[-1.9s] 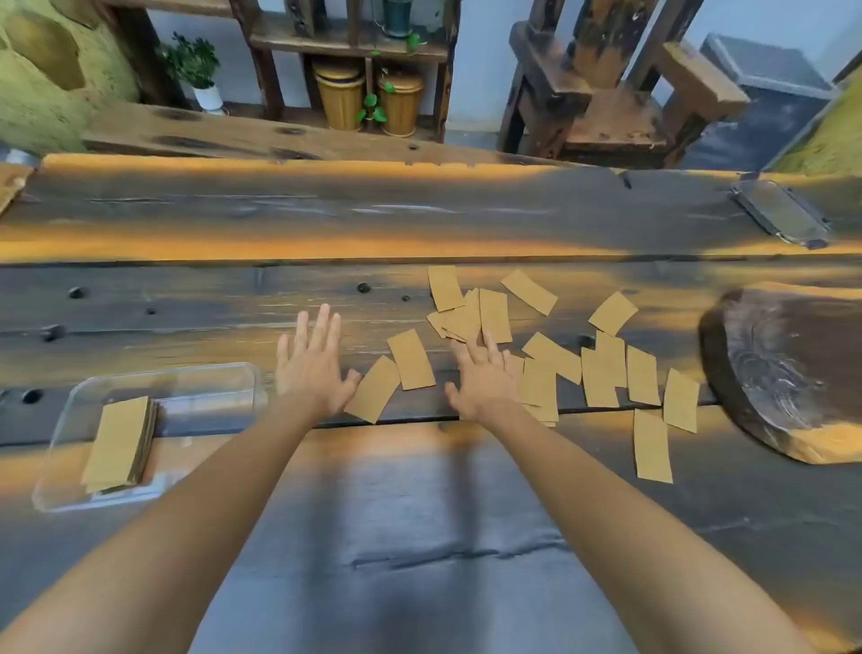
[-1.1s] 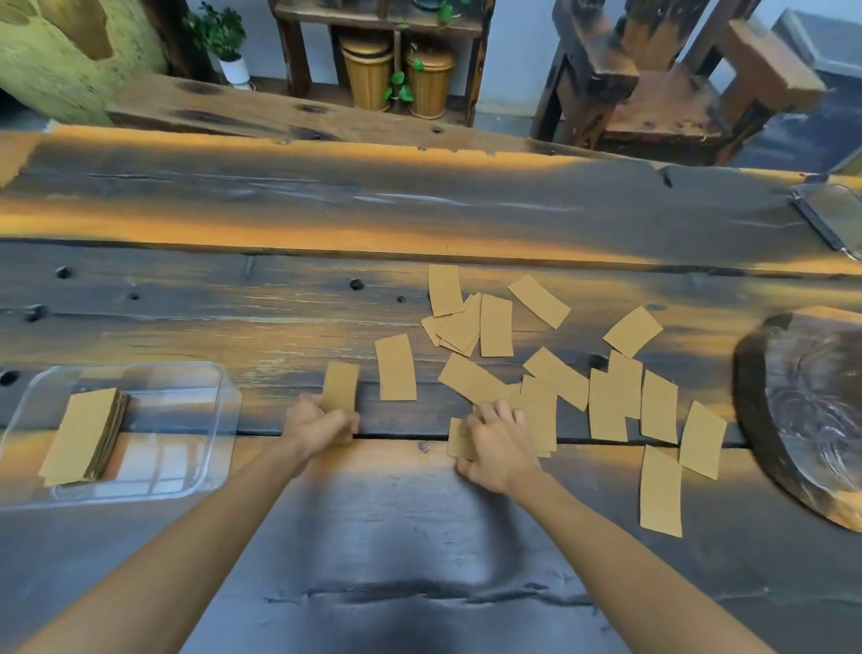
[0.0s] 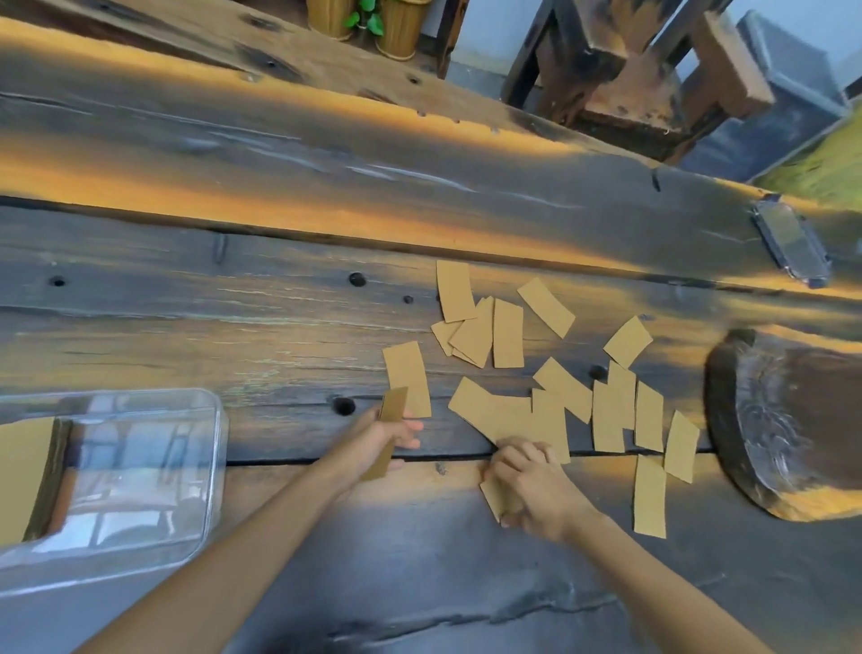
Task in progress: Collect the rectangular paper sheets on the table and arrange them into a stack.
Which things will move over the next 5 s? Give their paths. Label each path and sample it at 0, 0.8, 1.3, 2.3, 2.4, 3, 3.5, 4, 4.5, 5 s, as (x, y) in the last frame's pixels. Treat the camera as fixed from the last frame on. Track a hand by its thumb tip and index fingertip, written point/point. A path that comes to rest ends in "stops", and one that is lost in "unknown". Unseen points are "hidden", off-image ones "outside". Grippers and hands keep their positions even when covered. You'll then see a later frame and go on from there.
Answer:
bunch of brown paper sheets: (388, 429) (343, 406) (350, 416) (375, 484) (375, 489) (404, 483) (435, 502) (470, 492) (466, 504) (479, 506)
left hand: (419, 441)/(415, 416) (355, 428)/(369, 406) (356, 460)/(372, 405) (387, 472)/(374, 450) (382, 473)/(376, 455) (371, 436)/(389, 436) (459, 459)/(426, 444) (447, 485)/(437, 443) (421, 478)/(427, 454) (456, 494)/(470, 487)
right hand: (505, 525)/(486, 473) (417, 401)/(402, 384) (395, 450)/(427, 390) (404, 461)/(400, 451) (406, 465)/(401, 465) (412, 489)/(465, 443) (448, 481)/(437, 547) (480, 477)/(480, 450) (493, 466)/(484, 461) (512, 445)/(493, 438)

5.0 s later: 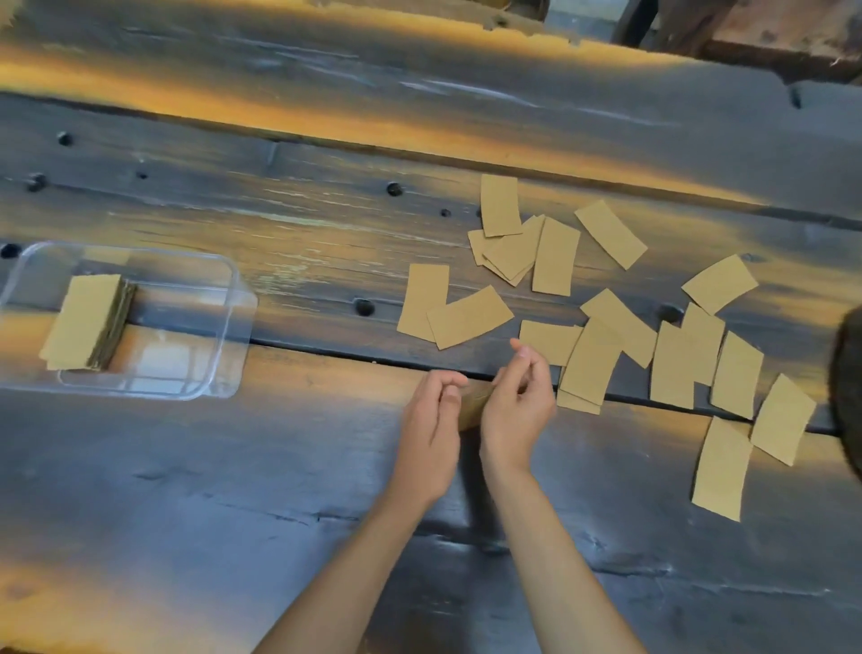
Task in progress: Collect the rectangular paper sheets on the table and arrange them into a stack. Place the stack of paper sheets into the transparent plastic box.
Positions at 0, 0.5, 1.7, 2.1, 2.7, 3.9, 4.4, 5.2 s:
bunch of brown paper sheets: (473, 403) (272, 352) (54, 298) (55, 291) (47, 284) hidden hidden (70, 303)
bunch of brown paper sheets: (447, 310) (447, 310) (447, 310) (447, 310) (447, 310) (462, 303) (465, 318) (514, 341)
left hand: (451, 390)/(469, 387) (296, 356)/(285, 361) (77, 359)/(15, 236) (56, 347)/(18, 222) (53, 328)/(4, 212) (477, 335)/(427, 284) (476, 317)/(472, 310) (510, 341)/(510, 326)
right hand: (526, 353)/(506, 344) (300, 279)/(297, 271) (87, 297)/(126, 287) (91, 305)/(97, 288) (77, 302)/(107, 287) (555, 365)/(625, 345) (595, 375)/(619, 362) (571, 337)/(581, 312)

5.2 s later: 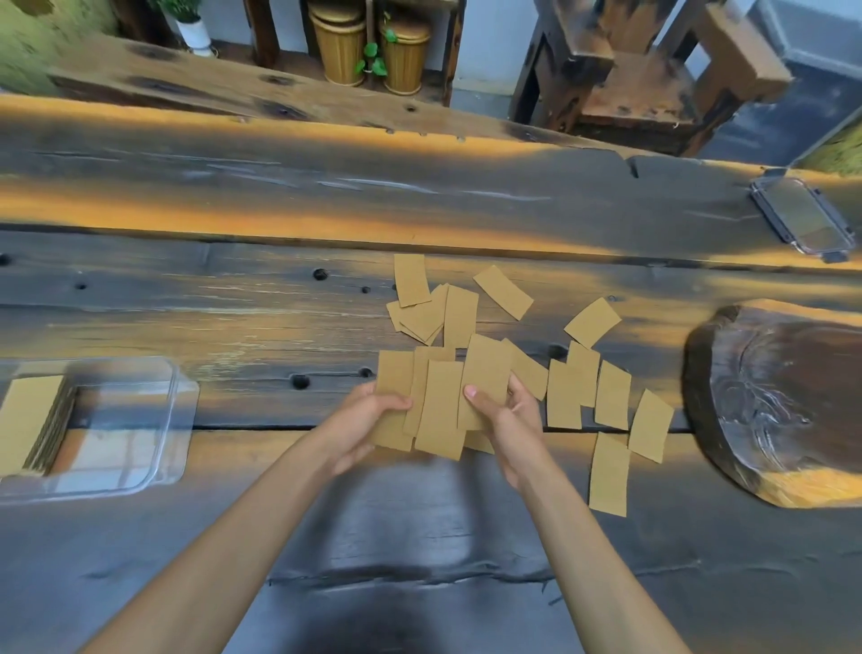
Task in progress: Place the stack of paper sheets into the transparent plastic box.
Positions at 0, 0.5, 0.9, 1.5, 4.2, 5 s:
bunch of brown paper sheets: (422, 401) (394, 416) (394, 422) (379, 450) (19, 494) (68, 438)
left hand: (415, 402)/(418, 388) (404, 430)/(405, 403) (416, 401)/(427, 407) (368, 461)/(379, 438) (29, 473)/(86, 450) outside
right hand: (464, 392)/(471, 370) (459, 410)/(453, 384) (405, 406)/(405, 387) (390, 436)/(387, 444) outside (53, 495)/(61, 387)

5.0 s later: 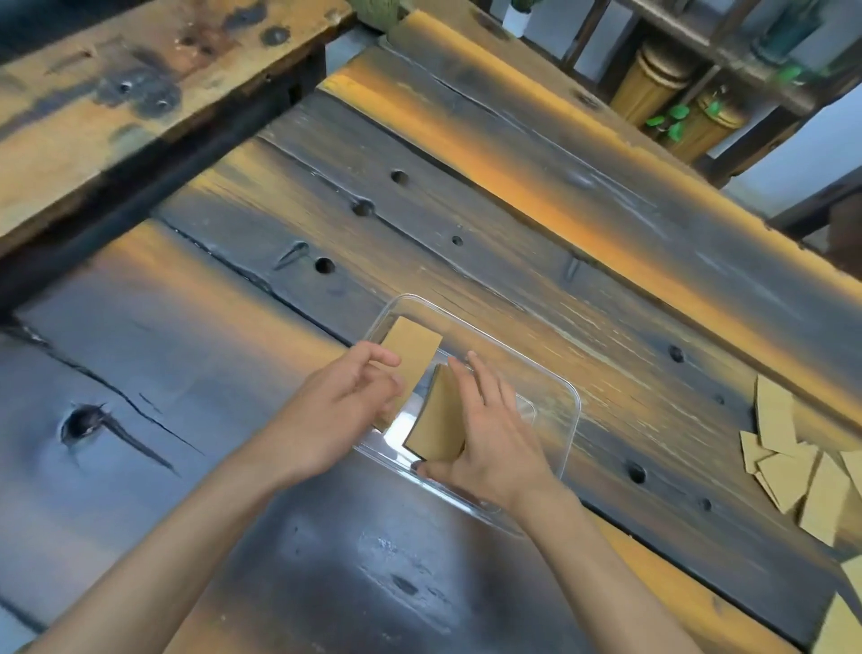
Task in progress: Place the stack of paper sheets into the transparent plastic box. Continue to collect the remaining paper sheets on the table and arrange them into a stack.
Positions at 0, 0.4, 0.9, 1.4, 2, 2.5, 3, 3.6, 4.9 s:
bunch of brown paper sheets: (438, 415) (445, 404) (428, 388) (443, 402) stops
bunch of brown paper sheets: (791, 468) (791, 468) (791, 468) (791, 468) (792, 465) (794, 462) outside (822, 513) (698, 640)
left hand: (400, 378)/(403, 366) (424, 351)/(434, 337) (420, 358)/(429, 346) (523, 348)/(531, 306) (784, 465)/(803, 403) (823, 464)/(795, 428) outside (815, 552)/(792, 498) (718, 627)/(702, 625)
right hand: (410, 474)/(452, 356) (411, 456)/(482, 385) (392, 441)/(459, 367) (506, 419)/(519, 374) (818, 505)/outside (794, 481)/(832, 486) (861, 517)/outside outside outside/(693, 616)

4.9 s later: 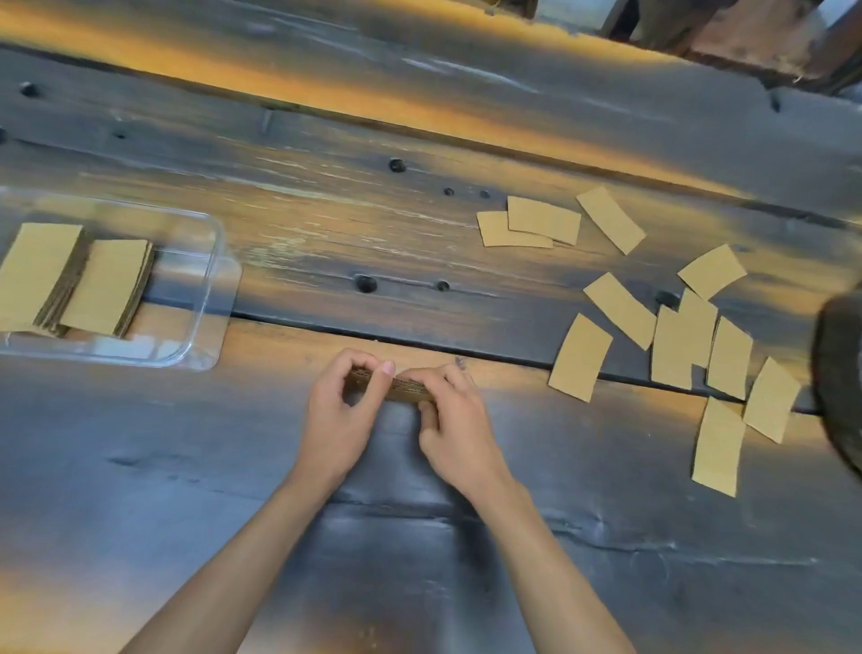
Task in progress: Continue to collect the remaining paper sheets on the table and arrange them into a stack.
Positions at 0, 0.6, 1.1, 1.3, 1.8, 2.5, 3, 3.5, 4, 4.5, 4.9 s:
bunch of brown paper sheets: (392, 388) (410, 399) (397, 402) (393, 410) (203, 383) (114, 280) (104, 281) stops
bunch of brown paper sheets: (529, 224) (529, 224) (529, 224) (529, 224) (529, 224) (529, 224) (529, 224) (529, 224) (529, 224) (550, 227) (508, 236)
left hand: (387, 367)/(385, 373) (374, 358)/(383, 357) (348, 367)/(367, 363) (359, 382)/(375, 373) (179, 390)/(190, 379) outside/(7, 260) outside (148, 187)/(175, 167) (410, 246)/(417, 233) (549, 248)/(557, 198) (531, 255)/(511, 222)
right hand: (433, 409)/(404, 375) (449, 360)/(462, 342) (442, 364)/(428, 356) (447, 359)/(440, 335) (186, 285)/(198, 276) (132, 264)/(119, 271) (125, 267)/(124, 267) (282, 221)/(275, 225) (555, 333)/(612, 335) (577, 369)/(616, 347) (597, 338)/(640, 316)

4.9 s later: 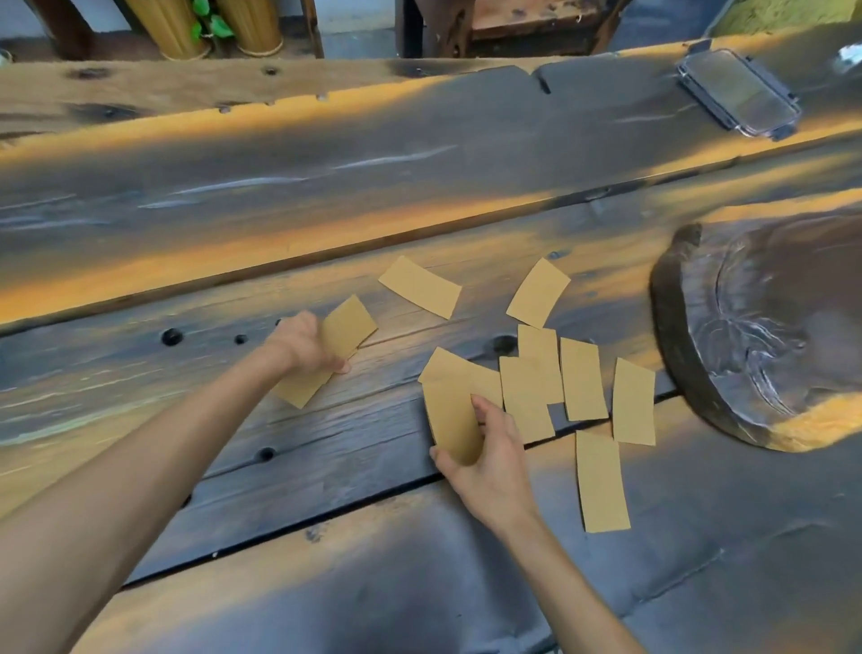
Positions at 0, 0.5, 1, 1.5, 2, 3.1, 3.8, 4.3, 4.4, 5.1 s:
bunch of brown paper sheets: (330, 347) (335, 446) (280, 509) (156, 586) (204, 595) outside outside outside outside outside
left hand: (350, 371)/(319, 342) (314, 436)/(347, 419) (291, 509)/(244, 434) (133, 538)/(116, 526) (135, 603)/(166, 587) outside outside outside outside outside
right hand: (432, 450)/(473, 395) (315, 478)/(360, 402) (353, 476)/(334, 469) (196, 621)/(211, 558) (229, 599)/(209, 577) outside outside outside outside (98, 475)/(100, 487)

